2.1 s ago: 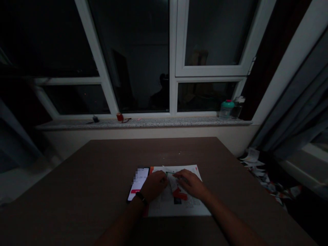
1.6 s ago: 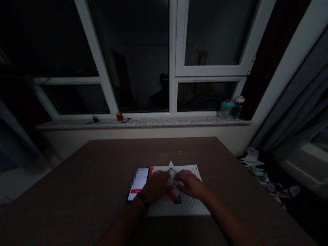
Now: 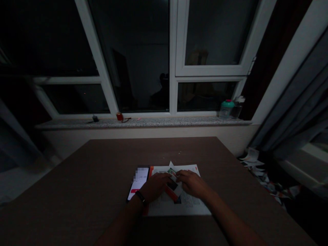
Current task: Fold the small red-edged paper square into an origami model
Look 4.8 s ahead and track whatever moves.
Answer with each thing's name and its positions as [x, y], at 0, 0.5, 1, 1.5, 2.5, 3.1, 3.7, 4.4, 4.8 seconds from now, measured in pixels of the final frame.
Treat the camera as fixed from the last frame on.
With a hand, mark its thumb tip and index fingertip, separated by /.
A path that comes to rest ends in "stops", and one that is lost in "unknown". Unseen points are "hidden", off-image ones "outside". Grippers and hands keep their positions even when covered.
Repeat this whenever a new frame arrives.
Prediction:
red-edged folded paper: [173, 180] [173, 180] [173, 180] [173, 180] [172, 179] [173, 175] stops
left hand: [164, 185]/[173, 184] [166, 187]/[174, 183] [176, 200]/[175, 180] [175, 198]/[175, 179] [170, 180]/[171, 173] [173, 189]/[179, 186] [179, 199]/[179, 191] [181, 200]/[180, 194] [182, 201]/[180, 194]
right hand: [187, 184]/[177, 184] [182, 187]/[176, 183] [179, 196]/[175, 182] [179, 194]/[175, 182] [176, 178]/[175, 179] [176, 171]/[175, 174] [176, 171]/[176, 173] [180, 175]/[179, 173] [180, 175]/[179, 173]

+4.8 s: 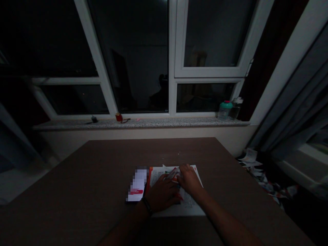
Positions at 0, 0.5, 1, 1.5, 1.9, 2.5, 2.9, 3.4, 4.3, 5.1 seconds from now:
left hand: [182, 202]/[180, 196] [182, 204]/[181, 196] [181, 200]/[179, 193] [179, 200]/[178, 192] [177, 197]/[181, 184] [176, 196]/[179, 185] [176, 198]/[179, 187] [178, 200]/[180, 187] [179, 202]/[180, 189] [180, 201]/[181, 187]
right hand: [180, 176]/[178, 174] [182, 175]/[179, 173] [180, 174]/[181, 176] [182, 175]/[181, 174] [179, 177]/[182, 179] [181, 184]/[176, 184] [182, 181]/[176, 178] [180, 179]/[180, 176] [181, 175]/[178, 175] [185, 179]/[178, 176]

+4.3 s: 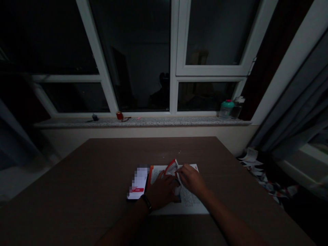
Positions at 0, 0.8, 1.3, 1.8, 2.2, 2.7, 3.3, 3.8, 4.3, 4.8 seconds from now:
left hand: [179, 200]/[180, 187] [181, 199]/[181, 185] [181, 201]/[182, 185] [181, 201]/[181, 189] [181, 202]/[181, 188] [182, 202]/[183, 187] [182, 203]/[185, 186] [177, 196]/[179, 185] [175, 199]/[178, 188] [174, 195]/[177, 187]
right hand: [181, 173]/[178, 173] [185, 177]/[178, 174] [180, 170]/[179, 169] [181, 173]/[178, 163] [181, 172]/[179, 165] [183, 172]/[180, 166] [183, 172]/[180, 164] [184, 175]/[181, 176] [185, 180]/[176, 179] [185, 182]/[175, 182]

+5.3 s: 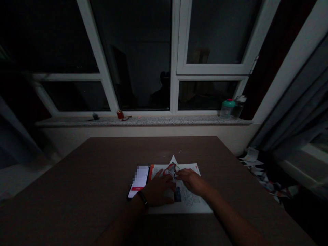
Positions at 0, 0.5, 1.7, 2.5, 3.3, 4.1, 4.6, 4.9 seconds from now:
right hand: [186, 181]/[174, 180] [186, 181]/[174, 177] [187, 181]/[175, 177] [186, 181]/[175, 177] [184, 180]/[175, 178] [179, 182]/[176, 178] [178, 180]/[176, 178] [179, 183]/[177, 178]

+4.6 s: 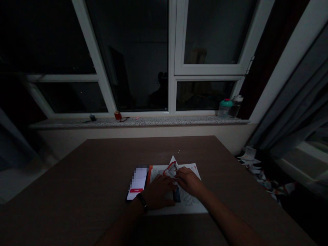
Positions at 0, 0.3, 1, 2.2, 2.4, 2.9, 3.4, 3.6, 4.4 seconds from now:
left hand: [176, 207]/[178, 190] [174, 207]/[177, 190] [175, 207]/[178, 189] [174, 202]/[177, 188] [173, 202]/[177, 188] [173, 204]/[177, 190] [174, 204]/[178, 190] [175, 203]/[178, 191] [164, 179]/[168, 175]
right hand: [177, 180]/[175, 179] [178, 184]/[176, 178] [182, 173]/[176, 172] [182, 174]/[176, 175] [182, 174]/[177, 176] [178, 183]/[177, 176] [178, 184]/[175, 178] [179, 182]/[172, 178] [177, 186]/[171, 184]

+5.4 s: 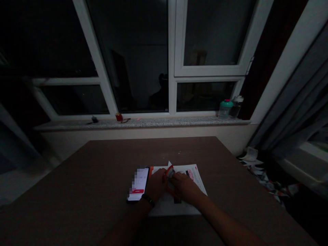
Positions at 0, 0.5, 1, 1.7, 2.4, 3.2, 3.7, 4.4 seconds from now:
left hand: [164, 177]/[168, 176] [164, 178]/[167, 175] [167, 177]/[166, 176] [173, 185]/[175, 175] [173, 188]/[175, 178] [175, 197]/[179, 182] [175, 205]/[180, 186] [174, 215]/[181, 193]
right hand: [175, 187]/[169, 182] [173, 188]/[169, 183] [175, 185]/[170, 181] [181, 179]/[173, 178] stops

